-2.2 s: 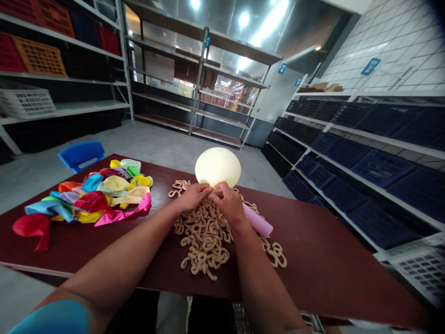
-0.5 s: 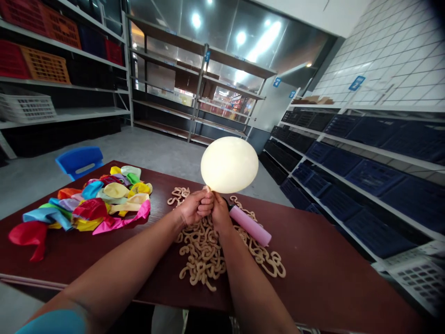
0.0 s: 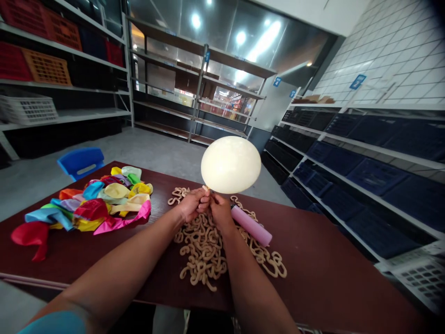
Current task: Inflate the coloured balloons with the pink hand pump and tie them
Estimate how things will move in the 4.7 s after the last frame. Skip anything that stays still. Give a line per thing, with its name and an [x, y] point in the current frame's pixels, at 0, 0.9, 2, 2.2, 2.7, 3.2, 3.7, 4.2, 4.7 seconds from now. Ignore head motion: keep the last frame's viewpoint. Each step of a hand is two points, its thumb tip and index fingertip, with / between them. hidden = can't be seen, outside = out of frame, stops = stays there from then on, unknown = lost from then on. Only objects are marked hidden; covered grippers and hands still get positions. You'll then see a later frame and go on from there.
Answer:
pale yellow balloon: [231, 164] [217, 174] [215, 166] [210, 165] [213, 171] [215, 164] [203, 170] [206, 170] [211, 170]
beige curly balloon tie: [207, 190] [206, 193] [211, 194] [210, 193] [207, 193] [210, 194] [216, 202] [216, 200] [212, 190]
left hand: [209, 190]/[206, 195] [204, 190]/[206, 197] [210, 195]/[207, 199] [209, 193]/[206, 198] [206, 191]/[206, 197] [209, 192]/[207, 198] [218, 205]/[211, 212] [217, 201]/[212, 211] [212, 183]/[209, 190]

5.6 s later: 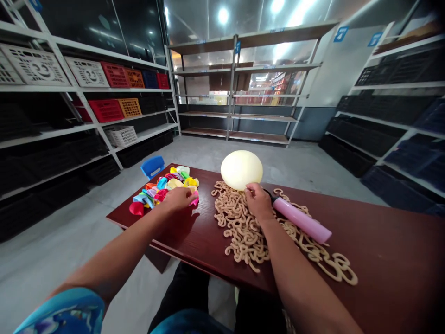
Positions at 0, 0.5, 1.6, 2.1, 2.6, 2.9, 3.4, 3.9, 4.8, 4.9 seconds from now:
pale yellow balloon: [242, 170] [246, 154] [225, 170] stops
pink balloon: [194, 200] [196, 199] [247, 183] [228, 182] [218, 181] [213, 179] [208, 178] [207, 178] [205, 185] [205, 183]
pink hand pump: [298, 217] [298, 217] [298, 217] [298, 217] [288, 212] [282, 202] [255, 193] [256, 195] [249, 194] [248, 194]
left hand: [196, 194]/[189, 199] [195, 201]/[191, 200] [239, 179]/[249, 185] [233, 179]/[236, 176] [208, 173]/[223, 173] [219, 174]/[219, 171] [206, 174]/[208, 171] [209, 174]/[211, 171] [215, 170]/[219, 172] [213, 169]/[218, 173]
right hand: [248, 190]/[246, 187] [237, 197]/[240, 185] [251, 186]/[249, 185] [241, 190]/[240, 187] [286, 210]/[296, 204] [284, 211]/[289, 202] [265, 204]/[265, 189] [265, 205]/[266, 190] [257, 206]/[258, 190] [256, 205]/[258, 189]

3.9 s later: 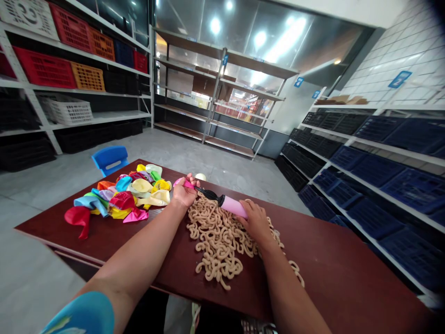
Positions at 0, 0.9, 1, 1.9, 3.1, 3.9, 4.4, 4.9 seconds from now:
pink balloon: [184, 183] [180, 190] [181, 189] [174, 183] [176, 170] [169, 166] [154, 160] [169, 165]
left hand: [186, 178]/[189, 176] [195, 175]/[198, 178] [192, 174]/[198, 179] [193, 170]/[194, 166] [198, 176]/[200, 173] [192, 173]/[195, 170] [181, 167]/[185, 165] [196, 173]/[200, 172]

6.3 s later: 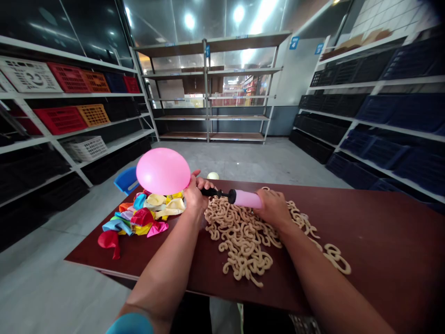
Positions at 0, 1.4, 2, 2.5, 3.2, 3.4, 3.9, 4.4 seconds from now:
pink balloon: [163, 172] [150, 173] [165, 170] [154, 173] [148, 171] [148, 172] [170, 167] [148, 172]
pink hand pump: [248, 199] [257, 200] [243, 200] [253, 201] [254, 199] [258, 200] [245, 202] [260, 200]
left hand: [194, 173]/[198, 172] [185, 173]/[190, 172] [198, 174]/[203, 174] [189, 175]/[193, 174] [188, 175]/[190, 173] [187, 175]/[189, 174] [204, 177]/[208, 177] [187, 175]/[190, 174]
right hand: [257, 204]/[259, 198] [267, 203]/[266, 193] [253, 203]/[255, 198] [262, 206]/[262, 197] [263, 203]/[263, 194] [268, 204]/[266, 194] [253, 207]/[255, 200] [270, 203]/[267, 192]

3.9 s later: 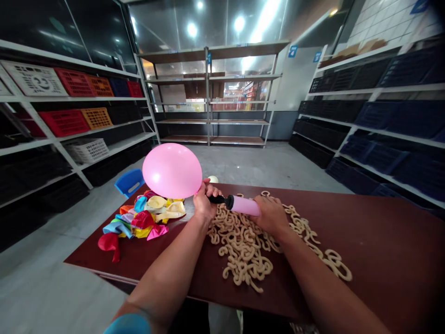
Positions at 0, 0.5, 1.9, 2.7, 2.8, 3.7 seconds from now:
pink balloon: [172, 171] [149, 175] [164, 177] [149, 175] [156, 177] [155, 173]
pink hand pump: [245, 206] [260, 204] [246, 206] [258, 204] stops
left hand: [205, 181]/[208, 181] [188, 178]/[191, 178] [202, 181]/[205, 181] [191, 179]/[194, 178] [196, 180]/[199, 180] [196, 180]/[199, 180]
right hand: [253, 211]/[255, 204] [270, 207]/[267, 197] [256, 211]/[257, 204] [267, 209]/[266, 199] stops

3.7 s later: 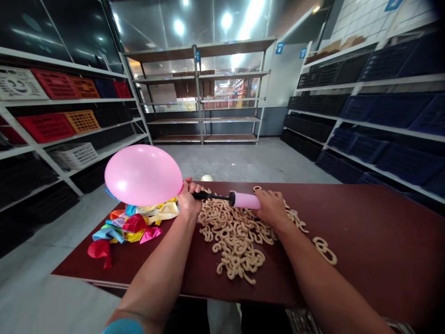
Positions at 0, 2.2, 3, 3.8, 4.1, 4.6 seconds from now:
pink balloon: [143, 174] [281, 174] [260, 170] [186, 158] [195, 164] [200, 167]
pink hand pump: [245, 200] [285, 224] stops
left hand: [186, 179]/[189, 179] [241, 207]/[241, 212] [219, 190]/[216, 196] [196, 181]/[198, 184] [205, 183]/[209, 186] [214, 187]/[217, 188]
right hand: [256, 205]/[255, 196] [240, 207]/[233, 208] [234, 200]/[231, 193] [226, 186]/[225, 188] [231, 182]/[231, 183] [217, 199]/[213, 197]

